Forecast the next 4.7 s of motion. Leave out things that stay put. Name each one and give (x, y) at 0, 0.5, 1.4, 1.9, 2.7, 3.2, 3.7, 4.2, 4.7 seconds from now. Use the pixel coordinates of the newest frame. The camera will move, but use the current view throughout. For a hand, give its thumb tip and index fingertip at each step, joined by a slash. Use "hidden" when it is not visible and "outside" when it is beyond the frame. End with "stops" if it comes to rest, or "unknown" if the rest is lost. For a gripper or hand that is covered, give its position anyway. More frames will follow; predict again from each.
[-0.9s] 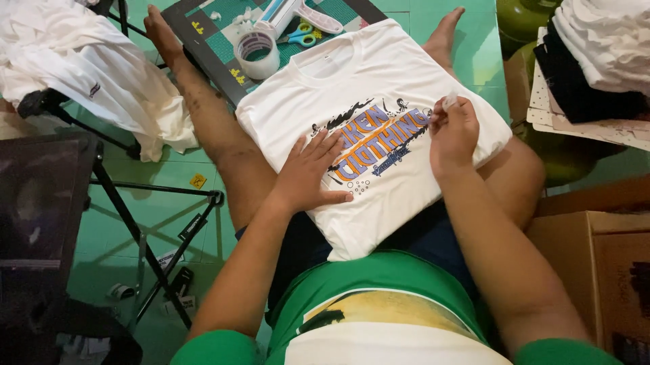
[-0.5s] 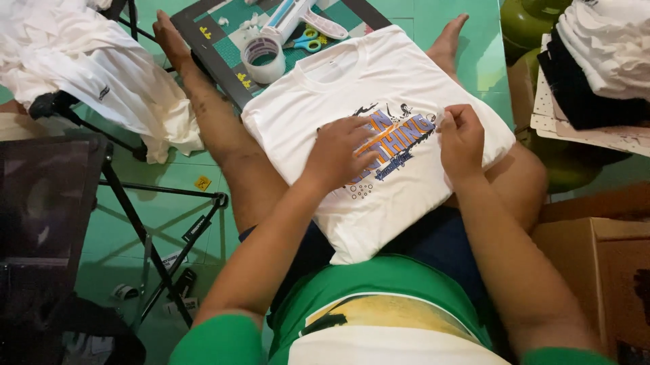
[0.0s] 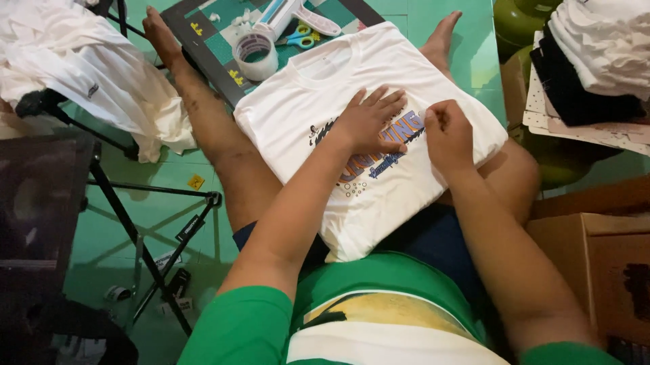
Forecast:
small piece of clear tape: (430, 115) (401, 124) (420, 118) (453, 112) (429, 118) (427, 115) (424, 118) stops
left hand: (409, 150)/(405, 101) (403, 150)/(406, 101) (411, 159)/(406, 99) (410, 159)/(405, 99) (363, 92)/(373, 81) (307, 154)/(306, 142) (288, 131)/(291, 138) (303, 110)/(315, 139) (318, 117)/(326, 148)
right hand: (433, 111)/(430, 112) (404, 127)/(404, 131) (422, 115)/(422, 118) (455, 108)/(455, 112) (432, 116)/(435, 118) (430, 115)/(430, 116) (427, 118)/(427, 119) stops

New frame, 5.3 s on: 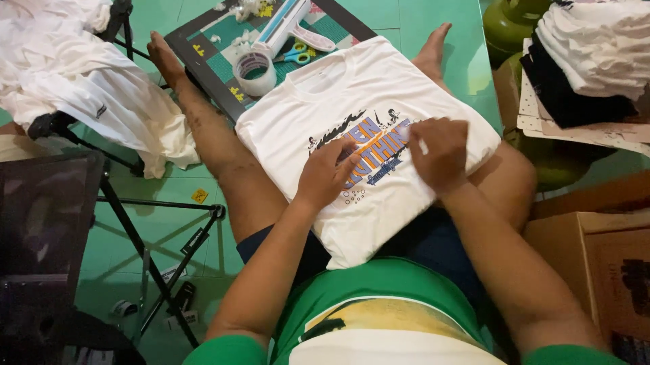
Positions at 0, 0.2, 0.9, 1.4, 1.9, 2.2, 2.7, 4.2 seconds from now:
small piece of clear tape: (404, 132) (366, 152) (392, 137) (385, 146) (375, 152) (406, 133) (390, 142) (398, 133)
right hand: (413, 130)/(411, 134) (374, 150)/(372, 152) (394, 137)/(392, 136) (382, 144)/(385, 147) (380, 152)/(384, 153) (409, 132)/(412, 136) (390, 138)/(394, 141) (397, 135)/(403, 135)

